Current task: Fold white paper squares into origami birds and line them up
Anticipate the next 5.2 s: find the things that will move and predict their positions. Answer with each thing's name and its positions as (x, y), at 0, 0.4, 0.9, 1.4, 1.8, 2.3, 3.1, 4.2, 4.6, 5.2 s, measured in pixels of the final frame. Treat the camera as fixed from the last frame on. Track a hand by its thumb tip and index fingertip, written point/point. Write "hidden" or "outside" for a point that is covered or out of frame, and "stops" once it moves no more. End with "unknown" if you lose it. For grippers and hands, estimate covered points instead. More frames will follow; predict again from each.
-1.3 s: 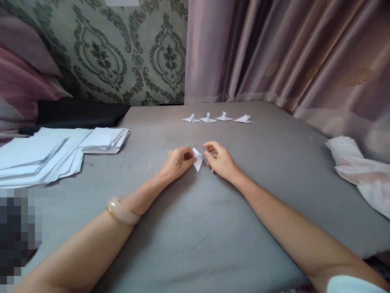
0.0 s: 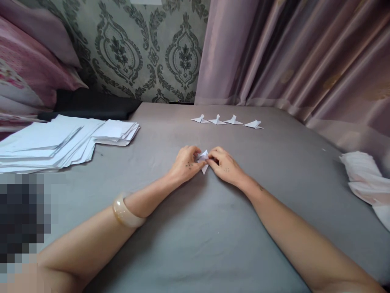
white origami bird: (204, 160) (204, 165) (203, 167) (203, 167) (202, 167) (203, 167) (205, 167) (182, 144) (181, 141) (187, 120)
left hand: (204, 162)/(201, 156) (202, 161)/(201, 159) (201, 161)/(202, 160) (201, 160)/(202, 162) (200, 161)/(203, 160) (203, 161)/(204, 160) (205, 160)/(205, 162) (180, 145)/(174, 142) (177, 141)/(176, 142) (184, 120)/(181, 122)
right hand: (208, 160)/(206, 162) (207, 160)/(207, 157) (208, 161)/(206, 160) (203, 153)/(207, 161) (204, 155)/(204, 161) (204, 157)/(208, 164) (206, 156)/(212, 161) (208, 153)/(213, 159) (208, 154)/(211, 160) (205, 155)/(209, 160)

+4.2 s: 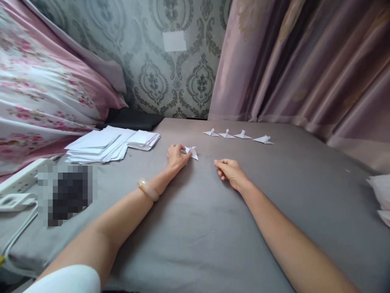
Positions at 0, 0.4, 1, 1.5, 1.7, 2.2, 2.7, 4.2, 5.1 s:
white origami bird: (192, 152) (192, 150) (198, 133) (200, 132) (200, 132) (200, 132) (198, 132) (200, 132) (195, 129)
left hand: (190, 153)/(185, 150) (188, 150)/(187, 151) (196, 133)/(194, 134) (197, 133)/(195, 134) (197, 133)/(195, 134) (197, 133)/(195, 135) (185, 133)/(184, 131) (197, 134)/(196, 134) (193, 131)/(191, 132)

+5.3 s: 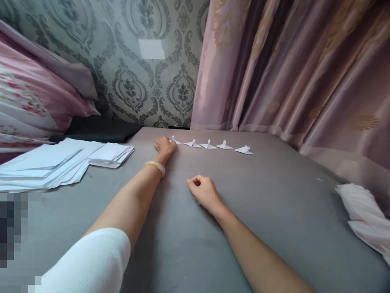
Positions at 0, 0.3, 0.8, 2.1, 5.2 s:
left hand: (172, 141)/(169, 141) (152, 143)/(150, 140) (92, 149)/(96, 148) (120, 152)/(106, 149) unknown
right hand: (189, 181)/(189, 187) (189, 182)/(190, 188) (188, 183)/(190, 188) (188, 182)/(190, 188) (245, 149)/(245, 151)

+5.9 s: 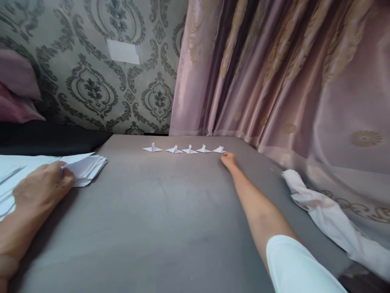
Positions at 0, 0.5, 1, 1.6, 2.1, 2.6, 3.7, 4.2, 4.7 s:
white paper square: (74, 161) (97, 140) (172, 186) (169, 190) (171, 191) (173, 188) stops
left hand: (80, 171)/(75, 171) (87, 144)/(87, 151) (165, 184)/(164, 185) (156, 189)/(158, 183) (156, 201)/(164, 195) (161, 192)/(157, 200) (158, 192)/(154, 190) (156, 208)/(160, 211) (166, 198)/(160, 195)
right hand: (219, 155)/(222, 154) (203, 167)/(201, 166) (182, 181)/(182, 183) (187, 193)/(178, 187) (183, 193)/(179, 193) (182, 187)/(185, 195) (186, 189)/(189, 190) (179, 200)/(166, 200) (192, 192)/(182, 198)

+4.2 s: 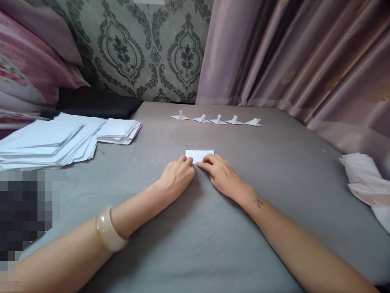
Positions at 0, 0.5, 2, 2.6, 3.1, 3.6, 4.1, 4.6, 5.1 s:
left hand: (187, 171)/(190, 175) (195, 164)/(189, 161) (199, 160)/(195, 167) (198, 159)/(196, 165) (199, 161)/(200, 166) (199, 164)/(199, 161) (196, 163)/(199, 163) (203, 153)/(202, 154) (201, 157)/(199, 152)
right hand: (208, 168)/(195, 166) (221, 163)/(210, 167) (208, 160)/(211, 167) (208, 159)/(212, 164) (208, 160)/(207, 156) (210, 160)/(204, 156) (208, 163)/(205, 155) (210, 155)/(209, 156) (210, 157)/(210, 151)

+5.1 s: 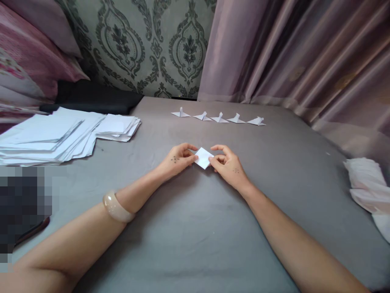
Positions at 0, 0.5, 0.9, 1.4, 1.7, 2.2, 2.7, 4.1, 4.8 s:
white paper square: (204, 158) (203, 157) (203, 157) (204, 158) (204, 158) (204, 158) (204, 158) (202, 159) (206, 150)
left hand: (200, 157)/(199, 152) (194, 162)/(201, 159) (198, 164)/(201, 159) (198, 161)/(197, 162) (199, 158)/(196, 162) (200, 159)/(196, 162) (200, 159)/(196, 161) (192, 174)/(197, 174) (197, 158)/(199, 158)
right hand: (209, 158)/(210, 151) (210, 163)/(204, 159) (211, 162)/(207, 161) (211, 161)/(208, 162) (211, 159)/(210, 164) (210, 159)/(211, 163) (210, 159)/(211, 163) (207, 171)/(199, 166) (223, 151)/(221, 150)

